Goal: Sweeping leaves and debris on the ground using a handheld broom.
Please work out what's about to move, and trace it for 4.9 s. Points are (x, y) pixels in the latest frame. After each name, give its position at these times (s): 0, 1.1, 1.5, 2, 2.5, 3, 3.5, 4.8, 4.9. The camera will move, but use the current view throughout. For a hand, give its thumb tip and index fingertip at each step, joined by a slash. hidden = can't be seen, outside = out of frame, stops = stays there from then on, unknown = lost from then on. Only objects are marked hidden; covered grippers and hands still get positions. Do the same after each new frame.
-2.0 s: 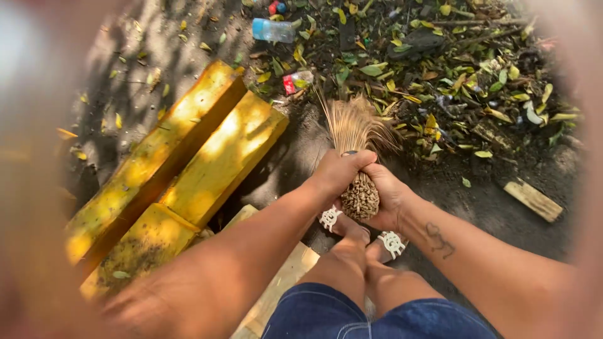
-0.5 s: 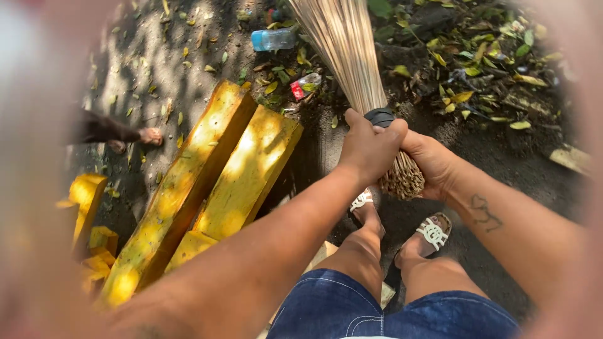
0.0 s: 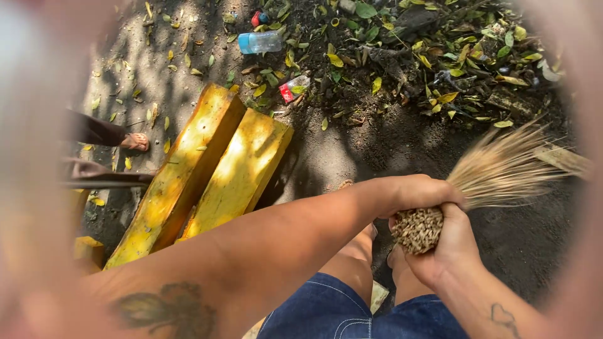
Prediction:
straw stick broom: (466, 186) (467, 177) (367, 82) (359, 148) (288, 75) (351, 164) (281, 50) (397, 135) (361, 100)
left hand: (464, 200)/(453, 211) (460, 194)/(450, 208) (378, 98)/(375, 111) (355, 163)/(361, 177) (306, 93)/(292, 95) (333, 173)/(340, 190) (302, 68)/(298, 76) (388, 138)/(387, 154) (364, 113)/(366, 132)
right hand: (439, 193)/(417, 187) (435, 187)/(422, 181) (370, 105)/(354, 115) (338, 172)/(323, 170) (297, 104)/(289, 96) (314, 182)/(299, 183) (284, 76)/(275, 83) (364, 141)/(350, 142) (352, 121)/(340, 125)

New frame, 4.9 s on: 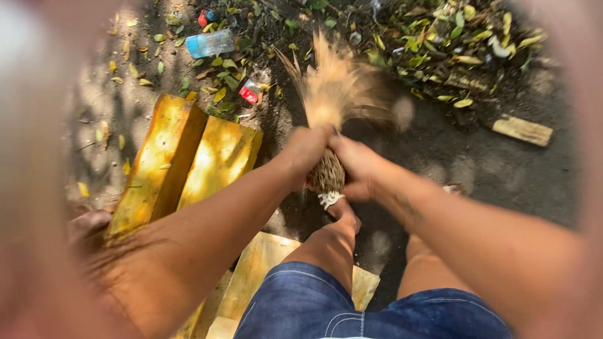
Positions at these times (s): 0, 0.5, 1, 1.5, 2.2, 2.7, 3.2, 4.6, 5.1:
straw stick broom: (326, 113) (528, 100) (602, 156) (552, 71) (567, 111) (489, 45) outside outside outside
left hand: (330, 128)/(335, 146) (551, 154)/(514, 132) outside/(599, 177) outside/(538, 121) (584, 124)/(555, 146) (504, 71)/(469, 88) outside outside outside
right hand: (320, 136)/(307, 141) (523, 165)/(528, 131) outside/(581, 178) outside/(556, 111) (572, 131)/(543, 143) (518, 75)/(490, 77) outside outside outside

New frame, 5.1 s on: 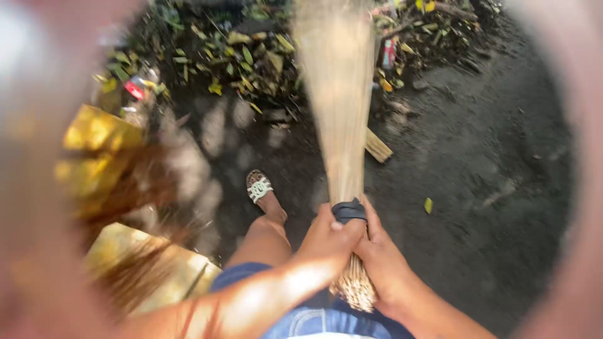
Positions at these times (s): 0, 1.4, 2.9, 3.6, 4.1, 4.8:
straw stick broom: (344, 155) (234, 163) (181, 134) (263, 150) (428, 221) (472, 150)
left hand: (358, 218)/(344, 211) (269, 216)/(258, 211) (212, 170)/(204, 174) (292, 203)/(269, 200) (427, 239)/(426, 255) (469, 160)/(462, 176)
right hand: (335, 231)/(349, 199) (246, 226)/(257, 192) (201, 187)/(211, 158) (277, 214)/(288, 181) (431, 245)/(417, 236) (449, 157)/(437, 155)

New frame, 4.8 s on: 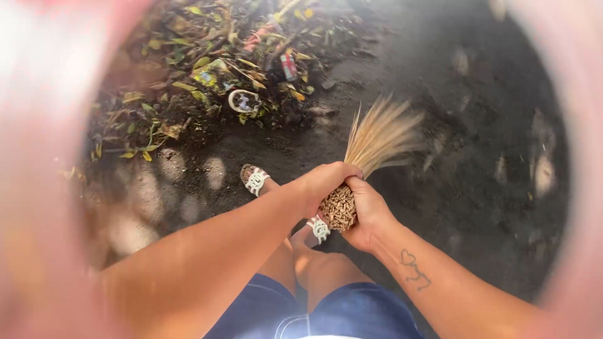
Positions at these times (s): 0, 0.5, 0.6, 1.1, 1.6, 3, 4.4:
straw stick broom: (363, 160) (168, 148) (176, 115) (294, 57) outside (95, 104) (170, 117)
left hand: (360, 173)/(363, 186) (214, 176)/(216, 183) (246, 160)/(232, 172) (310, 68)/(325, 77) (461, 6)/(437, 27) (109, 109)/(144, 117) (198, 157)/(204, 157)
right hand: (346, 174)/(340, 171) (204, 180)/(202, 165) (227, 174)/(220, 151) (299, 80)/(288, 89) (446, 23)/(421, 20) (86, 120)/(87, 141) (164, 159)/(178, 140)

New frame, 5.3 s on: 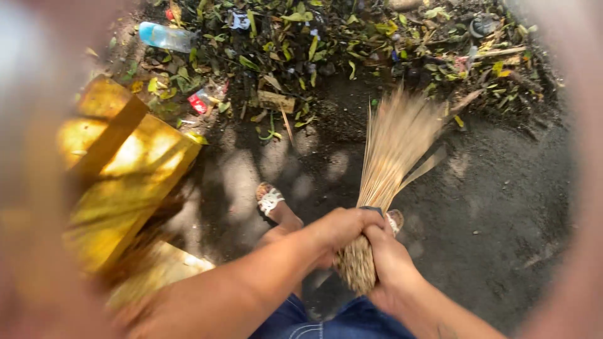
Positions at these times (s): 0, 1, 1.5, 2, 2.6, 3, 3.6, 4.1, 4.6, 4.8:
straw stick broom: (379, 188) (258, 115) (378, 89) outside outside outside outside outside outside outside
left hand: (383, 223)/(387, 230) (263, 129)/(274, 143) (383, 132)/(387, 148) outside/(259, 29) outside outside outside outside outside (293, 6)/(304, 28)
right hand: (364, 218)/(367, 202) (257, 130)/(241, 150) (368, 136)/(365, 117) (249, 14)/(237, 34) outside outside outside outside outside (280, 7)/(282, 26)

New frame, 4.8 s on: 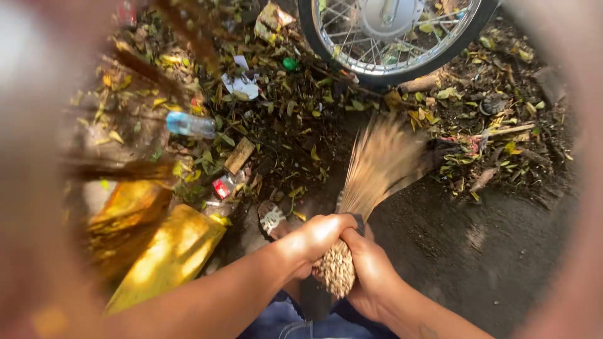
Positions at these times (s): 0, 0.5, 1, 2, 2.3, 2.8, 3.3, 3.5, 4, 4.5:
straw stick broom: (363, 196) (221, 158) (316, 205) (534, 175) outside (580, 180) outside outside outside outside
left hand: (355, 219)/(364, 234) (265, 221)/(247, 223) (318, 228)/(323, 244) (548, 183)/(523, 194) (599, 247)/(558, 230) (582, 184)/(563, 195) outside/(590, 161) outside outside outside
right hand: (343, 220)/(338, 217) (251, 229)/(240, 191) (305, 222)/(288, 223) (518, 180)/(496, 180) (597, 257)/(587, 216) (569, 181)/(551, 181) outside outside outside/(582, 121) outside

